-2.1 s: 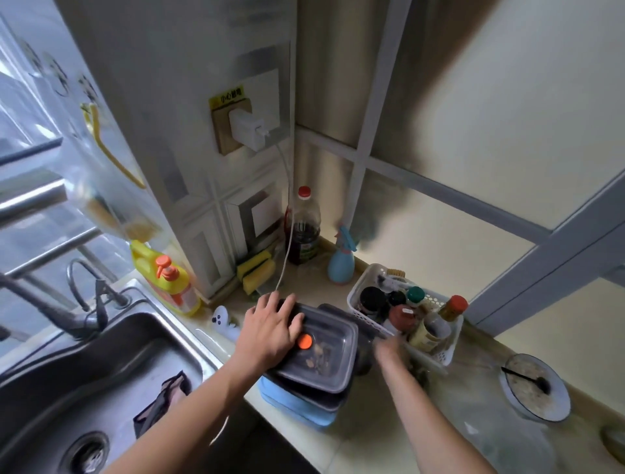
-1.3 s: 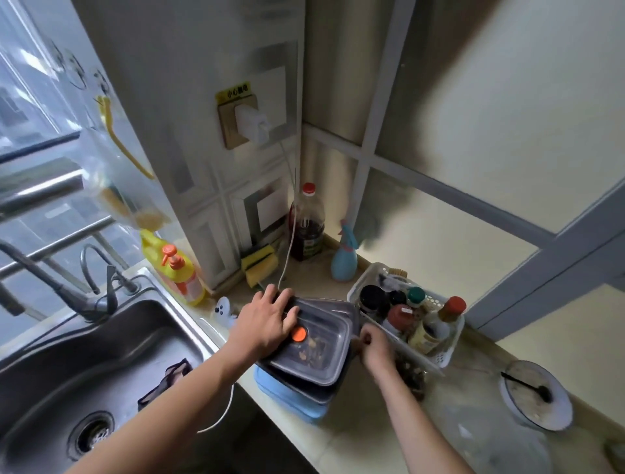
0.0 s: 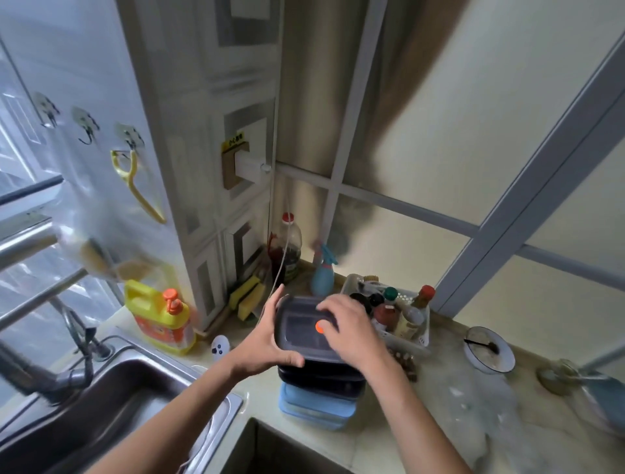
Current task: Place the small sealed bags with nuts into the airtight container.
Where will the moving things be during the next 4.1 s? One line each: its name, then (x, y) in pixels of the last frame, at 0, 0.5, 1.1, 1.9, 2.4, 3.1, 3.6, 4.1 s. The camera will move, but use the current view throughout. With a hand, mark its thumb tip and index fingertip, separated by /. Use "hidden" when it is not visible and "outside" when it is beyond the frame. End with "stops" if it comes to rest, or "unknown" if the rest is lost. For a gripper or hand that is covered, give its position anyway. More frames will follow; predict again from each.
clear lid with orange valve: (312, 328) (330, 330) (315, 331) (330, 326) (331, 324) (330, 315) (383, 285) (365, 342)
stainless steel food container: (312, 338) (335, 343) (312, 343) (330, 340) (330, 337) (319, 329) (324, 329) (325, 328)
left hand: (305, 364)/(285, 288) (300, 369)/(284, 301) (301, 374)/(294, 306) (337, 362)/(331, 286) (337, 364)/(332, 286) (281, 283)/(297, 290) (292, 295)/(292, 290) (294, 296)/(289, 299)
right hand: (321, 322)/(320, 309) (275, 346)/(295, 324) (324, 303)/(342, 293) (333, 303)/(374, 303) (332, 301)/(370, 300) (362, 284)/(362, 301) (413, 292)/(412, 285) (376, 329)/(368, 332)

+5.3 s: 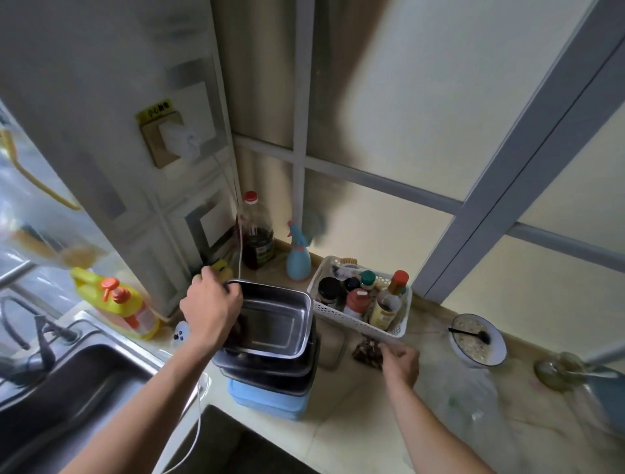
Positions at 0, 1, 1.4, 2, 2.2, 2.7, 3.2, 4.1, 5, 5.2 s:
small sealed bag of nuts: (369, 354) (370, 354) (365, 336) (314, 280) (287, 284) (260, 287) (266, 295) (279, 318) (273, 325) (274, 326)
left hand: (229, 284)/(218, 282) (230, 294)/(220, 285) (232, 296)/(221, 286) (298, 299)/(303, 270) (277, 287)/(278, 288) (233, 289)/(245, 279) (245, 309)/(235, 292) (258, 323)/(273, 291) (255, 325)/(270, 297) (255, 325)/(269, 297)
right hand: (382, 347)/(394, 352) (386, 341)/(385, 330) (381, 326)/(382, 326) (331, 249)/(330, 258) (290, 251)/(299, 248) (260, 285)/(253, 282) (281, 289)/(262, 290) (287, 272)/(291, 289) (310, 343)/(327, 328) (316, 340)/(334, 321)

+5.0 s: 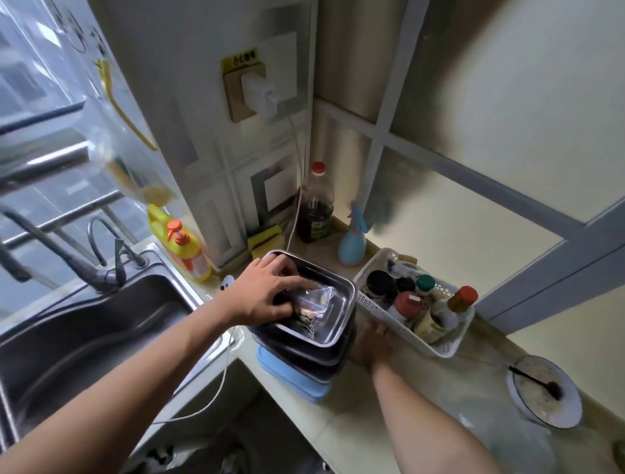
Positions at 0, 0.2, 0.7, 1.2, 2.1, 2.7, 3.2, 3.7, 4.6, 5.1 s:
clear lid with orange valve: (361, 342) (363, 343) (361, 360) (365, 329) (287, 286) (282, 305) (285, 309) (287, 311) (292, 306) (294, 307)
stainless steel food container: (311, 298) (311, 298) (311, 298) (311, 298) (304, 300) (305, 311) (303, 315) stops
left hand: (293, 304)/(315, 279) (294, 304)/(314, 278) (292, 305)/(315, 279) (291, 308)/(313, 282) (250, 254)/(255, 257) (261, 266)/(260, 266) (267, 263)/(277, 267) (272, 269)/(283, 247) (290, 259)/(285, 269) (280, 267)/(292, 295)
right hand: (344, 332)/(366, 323) (351, 332)/(375, 318) (356, 350)/(382, 340) (384, 321)/(387, 313) (351, 271)/(338, 275) (342, 281)/(349, 280) (340, 275)/(350, 279) (336, 269)/(350, 277) (335, 274)/(347, 290) (332, 279)/(361, 299)

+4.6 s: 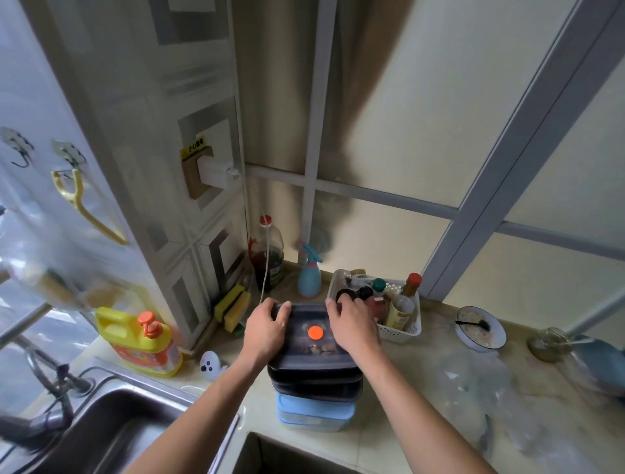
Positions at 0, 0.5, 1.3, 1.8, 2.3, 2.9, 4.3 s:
clear lid with orange valve: (314, 335) (316, 336) (334, 340) (418, 345) (440, 372) (426, 373) (423, 375)
stainless steel food container: (314, 345) (316, 347) (327, 344) (389, 349) (397, 380) (387, 384) (406, 391)
dark lidded container with orange valve: (314, 375) (317, 379) (324, 375) (391, 380) (410, 409) (396, 410) (396, 410)
dark lidded container with orange valve: (317, 391) (317, 391) (322, 389) (392, 393) (418, 418) (396, 418) (396, 418)
stacked blue-lidded plastic boxes: (314, 411) (314, 411) (314, 411) (314, 411) (314, 411) (314, 411) (326, 344)
left hand: (288, 301)/(284, 311) (285, 310)/(297, 333) (298, 300)/(302, 330) (372, 317)/(371, 339) (396, 351)/(401, 370) (381, 358)/(379, 375) (298, 339)/(304, 348)
right hand: (330, 297)/(341, 308) (332, 301)/(350, 312) (364, 314)/(351, 327) (428, 323)/(413, 337) (441, 344)/(425, 358) (412, 340)/(409, 332) (344, 332)/(360, 318)

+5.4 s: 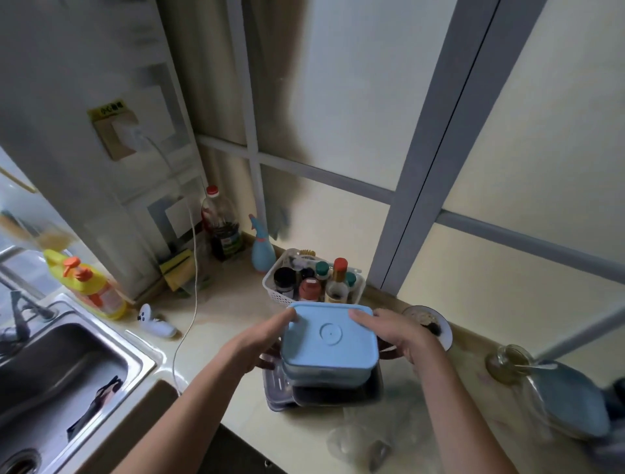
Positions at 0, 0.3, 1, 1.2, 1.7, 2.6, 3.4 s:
stainless steel food container: (337, 389) (331, 389) (304, 379) (294, 373) (277, 357) (321, 390) (278, 353)
dark lidded container with orange valve: (312, 396) (312, 396) (307, 391) (295, 383) (273, 362) (311, 398) (271, 353)
dark lidded container with orange valve: (293, 405) (293, 405) (293, 405) (293, 405) (293, 405) (303, 405) (265, 351)
stacked blue-lidded plastic boxes: (330, 342) (321, 343) (299, 332) (289, 330) (269, 310) (317, 343) (279, 302)
left hand: (301, 316)/(295, 337) (272, 304)/(312, 338) (274, 353)/(280, 370) (259, 342)/(264, 354) (232, 311)/(240, 324) (272, 350)/(277, 384) (240, 307)/(243, 309)
right hand: (349, 309)/(364, 323) (346, 307)/(347, 336) (336, 321)/(321, 349) (329, 320)/(311, 351) (307, 303)/(299, 323) (333, 343)/(325, 339) (300, 298)/(287, 301)

